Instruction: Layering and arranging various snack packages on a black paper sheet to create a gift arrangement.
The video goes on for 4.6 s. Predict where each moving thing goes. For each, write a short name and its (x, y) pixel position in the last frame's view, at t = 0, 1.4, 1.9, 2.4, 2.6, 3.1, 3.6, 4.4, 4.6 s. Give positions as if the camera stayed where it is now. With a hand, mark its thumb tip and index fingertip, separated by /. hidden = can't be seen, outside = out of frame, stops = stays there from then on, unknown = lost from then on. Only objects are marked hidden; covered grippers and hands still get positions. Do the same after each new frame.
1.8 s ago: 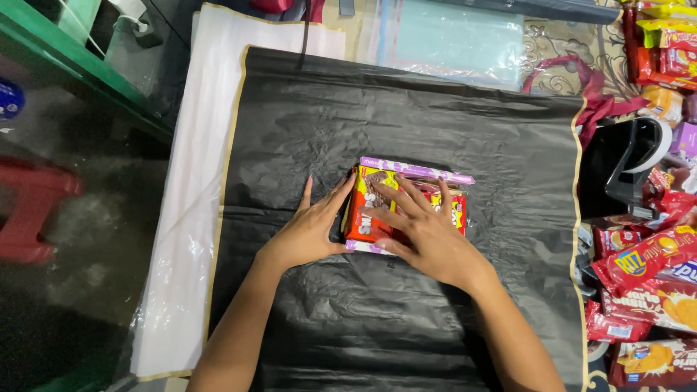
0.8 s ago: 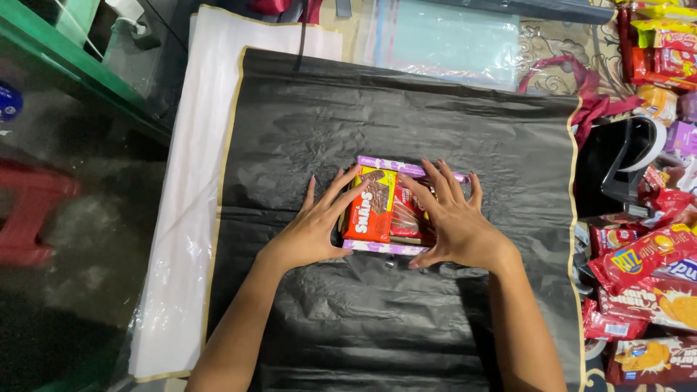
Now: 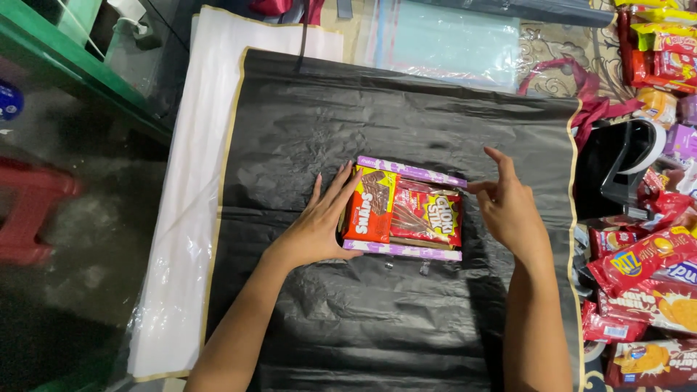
left hand: (359, 257)/(363, 172) (350, 257)/(362, 174) (347, 256)/(363, 175) (353, 269)/(368, 180) (354, 262)/(370, 185) (352, 260)/(369, 186) (351, 256)/(372, 189) (346, 255)/(372, 200) (343, 253)/(374, 200)
right hand: (484, 194)/(487, 152) (380, 258)/(351, 206) (387, 261)/(353, 215) (392, 263)/(360, 211) (390, 262)/(364, 205) (450, 211)/(447, 169) (446, 182)/(435, 170) (394, 262)/(368, 223) (397, 261)/(369, 225)

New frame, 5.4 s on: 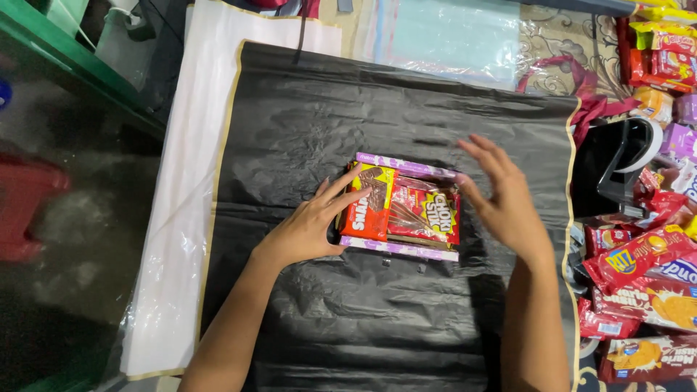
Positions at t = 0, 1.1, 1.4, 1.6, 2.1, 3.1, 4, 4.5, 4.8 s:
right hand: (457, 180)/(456, 141) (668, 183)/(649, 195) (637, 223)/(633, 232) (618, 226)/(613, 231) (618, 221)/(603, 227) (384, 272)/(357, 257) (383, 249)/(364, 235) (395, 252)/(367, 240) (397, 247)/(368, 229)

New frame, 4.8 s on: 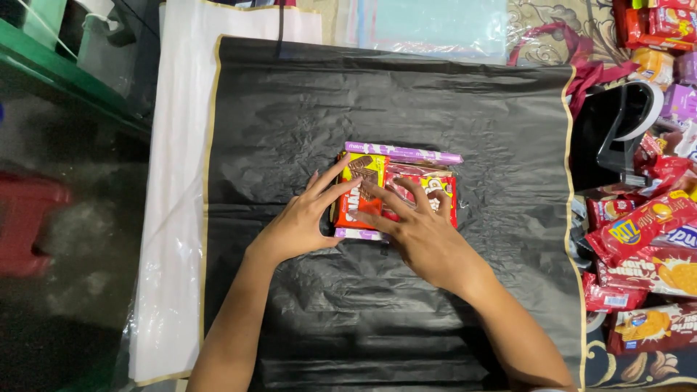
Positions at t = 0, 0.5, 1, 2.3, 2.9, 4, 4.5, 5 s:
left hand: (336, 241)/(362, 184) (343, 250)/(361, 174) (346, 262)/(349, 168) (411, 243)/(428, 229) (402, 197)/(399, 157) (555, 278)/(559, 234) (619, 254)/(641, 229) (602, 251)/(624, 236)
right hand: (393, 236)/(363, 220) (384, 230)/(367, 216) (392, 228)/(377, 212) (462, 170)/(462, 149) (459, 186)/(454, 163) (577, 211)/(587, 186) outside (680, 241)/outside

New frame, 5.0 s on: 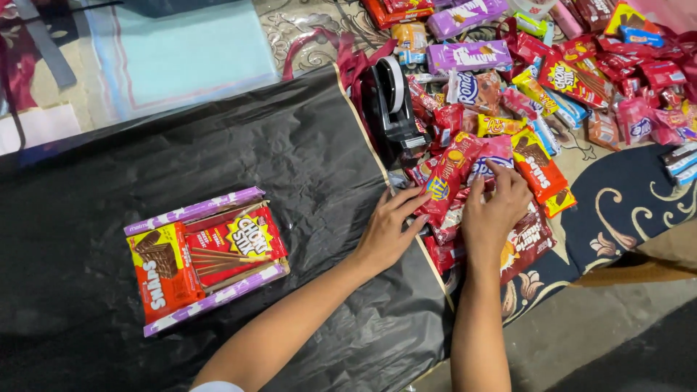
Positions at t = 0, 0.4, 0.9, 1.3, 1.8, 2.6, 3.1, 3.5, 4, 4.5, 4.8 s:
red Ritz cracker pack: (449, 177) (453, 171) (487, 186) (482, 188) (460, 191) (466, 203) (472, 225) (457, 195) (439, 191) (450, 174) (450, 174)
pink Ronde snack packet: (492, 159) (492, 159) (492, 159) (492, 159) (492, 159) (491, 161) (483, 157) (495, 141) (521, 150) (412, 188) (407, 187)
left hand: (425, 217)/(434, 195) (409, 207)/(432, 190) (416, 207)/(425, 197) (411, 200)/(422, 198) (430, 216)/(422, 213) (426, 216)/(429, 208) (440, 245)/(445, 207) (423, 218)/(436, 198) (418, 209)/(420, 185) (401, 194)/(405, 174) (408, 196)/(392, 178)
right hand: (480, 178)/(488, 163) (475, 168)/(476, 168) (521, 181)/(531, 189) (517, 179)/(519, 178) (502, 183)/(501, 176) (473, 185)/(518, 165) (484, 178)/(484, 166) (489, 175)/(500, 149) (520, 176)/(534, 161) (428, 207)/(455, 189) (435, 194)/(462, 162)

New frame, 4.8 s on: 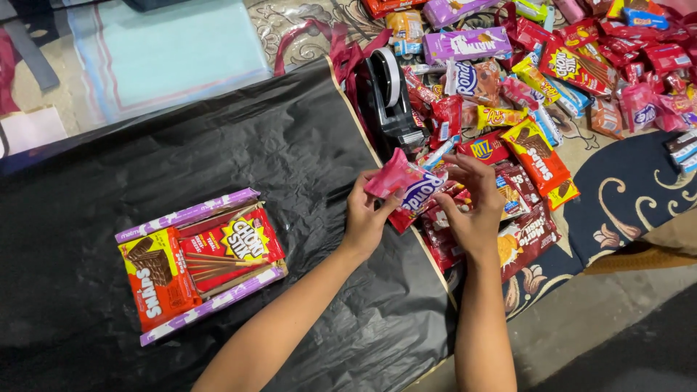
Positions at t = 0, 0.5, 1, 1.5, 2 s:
brown Ronde snack packet: (473, 79) (473, 79) (473, 79) (473, 79) (476, 65)
small pink candy packet: (521, 93) (521, 93) (521, 93) (521, 93) (469, 95)
left hand: (405, 192)/(389, 174) (414, 204)/(392, 166) (414, 197)/(406, 173) (407, 194)/(399, 172) (400, 189)/(390, 167)
right hand: (433, 190)/(461, 156) (438, 181)/(445, 176) (451, 175)/(447, 175) (466, 128)/(469, 106) (484, 89)/(491, 91)

